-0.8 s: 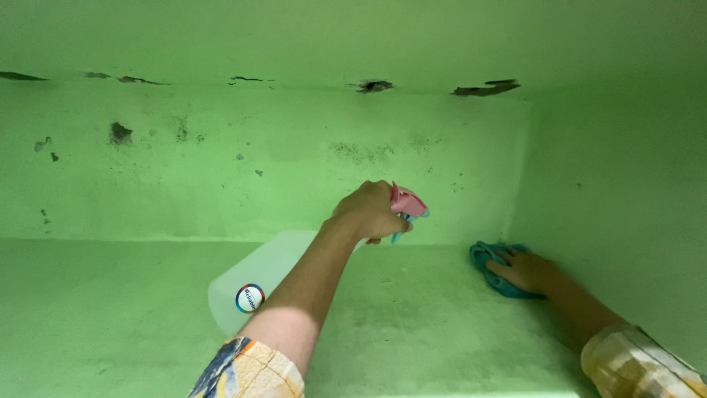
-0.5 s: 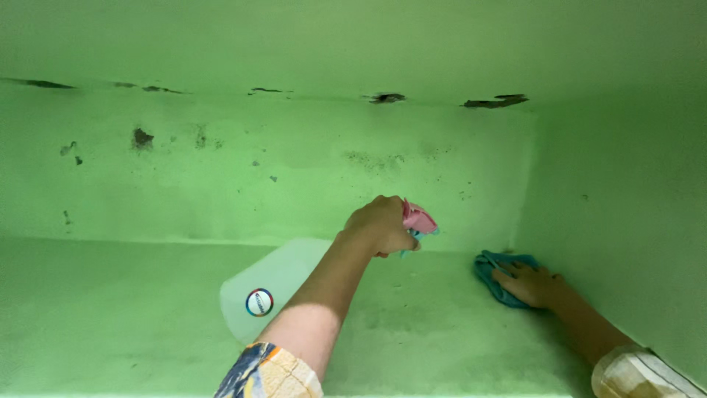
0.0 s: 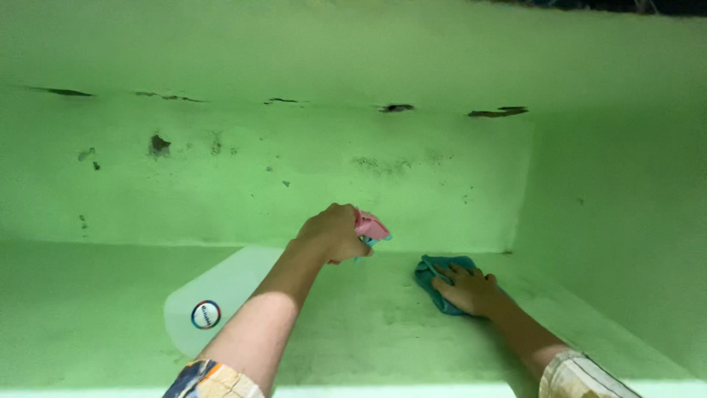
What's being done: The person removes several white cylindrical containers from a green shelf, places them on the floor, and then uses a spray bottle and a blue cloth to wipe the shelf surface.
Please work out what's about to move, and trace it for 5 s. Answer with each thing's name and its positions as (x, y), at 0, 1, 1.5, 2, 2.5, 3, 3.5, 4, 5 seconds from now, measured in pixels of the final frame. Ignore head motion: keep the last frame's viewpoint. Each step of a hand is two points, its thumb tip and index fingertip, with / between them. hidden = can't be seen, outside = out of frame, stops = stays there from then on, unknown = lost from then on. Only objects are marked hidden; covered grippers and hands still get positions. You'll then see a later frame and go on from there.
white spray bottle with pink trigger head: (235, 287) (111, 303) (128, 309) (129, 309) (121, 311) (120, 304) (125, 310) (120, 315) (59, 332)
blue cleaning cloth: (447, 283) (443, 274) (386, 271) (319, 279) (315, 283) (321, 291) (330, 297) (343, 305) (413, 323)
left hand: (364, 256)/(355, 235) (279, 252)/(274, 234) (289, 268)/(282, 251) (286, 264)/(285, 246) (282, 267)/(273, 257) (281, 265)/(268, 250) (283, 278)/(271, 262) (286, 284)/(285, 267) (274, 315)/(292, 293)
right hand: (433, 283)/(442, 267) (427, 268)/(432, 254) (371, 264)/(378, 254) (301, 279)/(307, 262) (299, 295)/(307, 266) (305, 302)/(313, 273) (313, 307)/(320, 278) (326, 317)/(333, 282) (388, 333)/(399, 294)

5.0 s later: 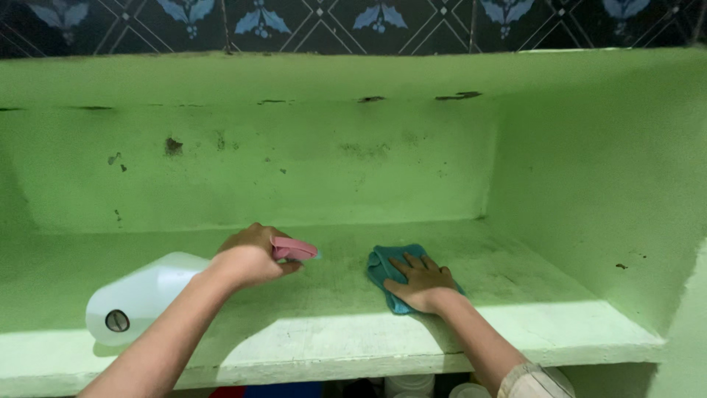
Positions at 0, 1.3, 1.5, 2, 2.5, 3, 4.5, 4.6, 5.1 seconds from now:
white spray bottle with pink trigger head: (164, 285) (154, 292) (154, 291) (149, 293) (150, 294) (139, 297) (180, 287) (179, 287) (170, 286)
blue cleaning cloth: (404, 276) (482, 283) (513, 285) (471, 295) (372, 305) (307, 318) (425, 269) (427, 267) (425, 258)
left hand: (299, 271)/(310, 256) (287, 293)/(283, 280) (286, 295)/(284, 282) (294, 278)/(294, 264) (298, 279)/(299, 264) (290, 279)/(299, 257) (305, 255)/(312, 243) (302, 253)/(302, 244) (281, 250)/(274, 241)
right hand: (384, 284)/(394, 256) (465, 295)/(477, 268) (498, 293)/(510, 264) (445, 299)/(453, 290) (336, 313)/(355, 280) (260, 335)/(297, 302) (397, 271)/(413, 250) (400, 269)/(417, 249) (397, 263)/(413, 241)

